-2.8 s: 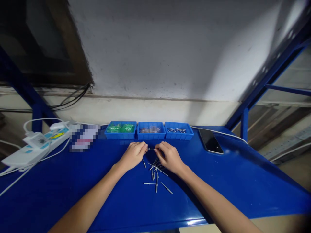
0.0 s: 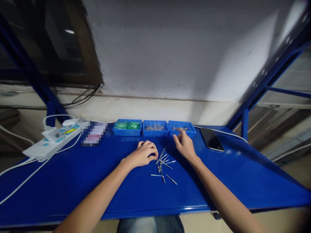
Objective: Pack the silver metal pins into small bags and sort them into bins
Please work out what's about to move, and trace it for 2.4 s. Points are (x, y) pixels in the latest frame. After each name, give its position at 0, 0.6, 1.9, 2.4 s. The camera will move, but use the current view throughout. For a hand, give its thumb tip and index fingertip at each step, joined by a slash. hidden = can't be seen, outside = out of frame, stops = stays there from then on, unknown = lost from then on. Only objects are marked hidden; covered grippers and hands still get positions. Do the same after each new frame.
left hand: (156, 157)/(156, 158) (152, 142)/(152, 147) (156, 150)/(162, 147) (157, 149)/(156, 151)
right hand: (175, 135)/(176, 130) (161, 147)/(160, 146) (165, 145)/(164, 147) (162, 149)/(160, 148)

